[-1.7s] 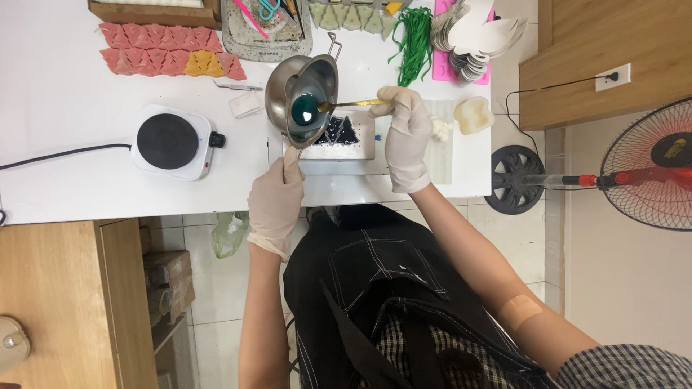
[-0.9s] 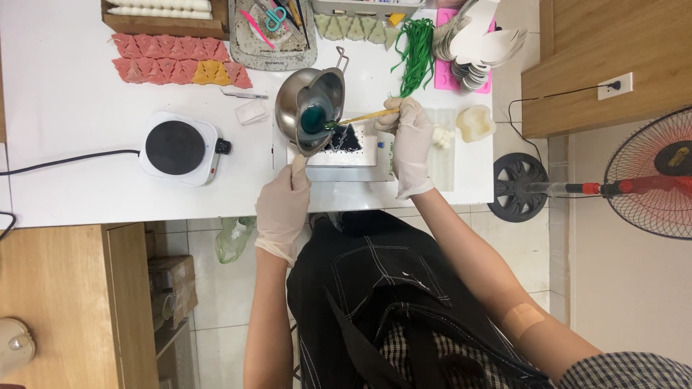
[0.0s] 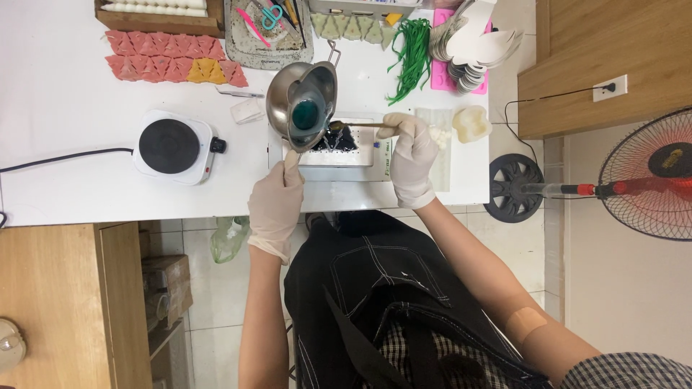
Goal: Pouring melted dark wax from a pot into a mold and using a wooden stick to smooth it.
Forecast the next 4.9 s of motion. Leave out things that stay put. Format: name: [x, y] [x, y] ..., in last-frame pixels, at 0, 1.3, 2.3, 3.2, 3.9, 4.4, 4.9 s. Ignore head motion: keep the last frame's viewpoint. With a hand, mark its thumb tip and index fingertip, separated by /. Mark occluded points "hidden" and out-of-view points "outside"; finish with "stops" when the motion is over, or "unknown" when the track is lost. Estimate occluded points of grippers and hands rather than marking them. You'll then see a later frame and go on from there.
steel melting pot: [302, 104] [304, 104] [306, 105] [286, 112] stops
long thin gold spoon: [363, 125] [369, 127] [348, 105] [354, 128] [342, 141] [325, 112] [345, 119]
left hand: [294, 157]/[297, 181] [296, 157]/[295, 179] [299, 159]/[298, 178] [282, 168]/[288, 184] stops
right hand: [405, 123]/[392, 122] [414, 114]/[397, 117] [391, 95]/[374, 95] [400, 109]/[382, 115] [372, 141]/[363, 142] [365, 96]/[348, 99] [392, 102]/[374, 107]

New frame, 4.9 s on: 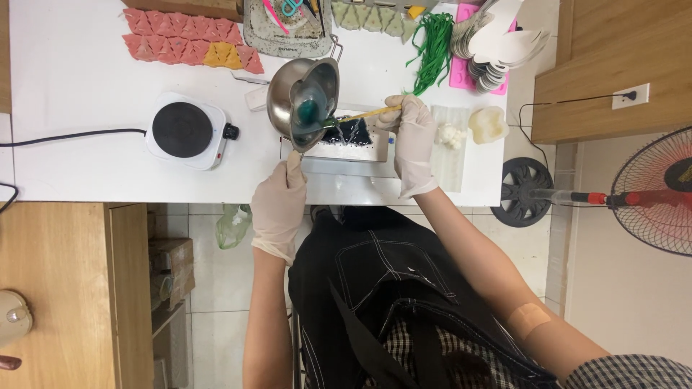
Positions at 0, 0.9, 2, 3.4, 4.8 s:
long thin gold spoon: [361, 115] [361, 125] [359, 114] [345, 99] [354, 136]
right hand: [410, 99]/[391, 104] [405, 120]/[390, 122] [407, 96]/[387, 100] [391, 86]/[374, 87] [374, 144]/[370, 139]

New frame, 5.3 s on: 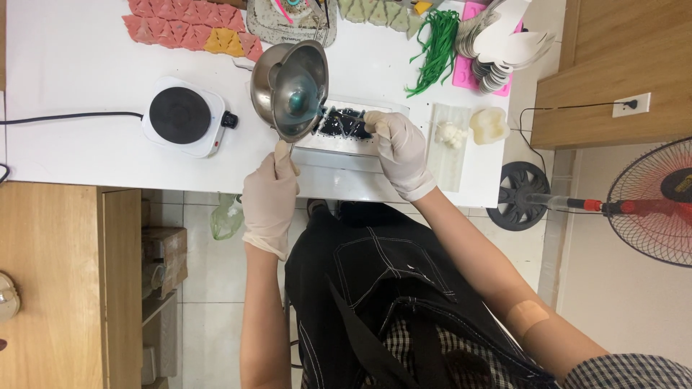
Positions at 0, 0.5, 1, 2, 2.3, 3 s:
right hand: [374, 123]/[371, 122] [375, 118]/[374, 118] [382, 111]/[378, 109] [379, 98]/[371, 102] [380, 96]/[373, 99] [388, 100]/[381, 105]

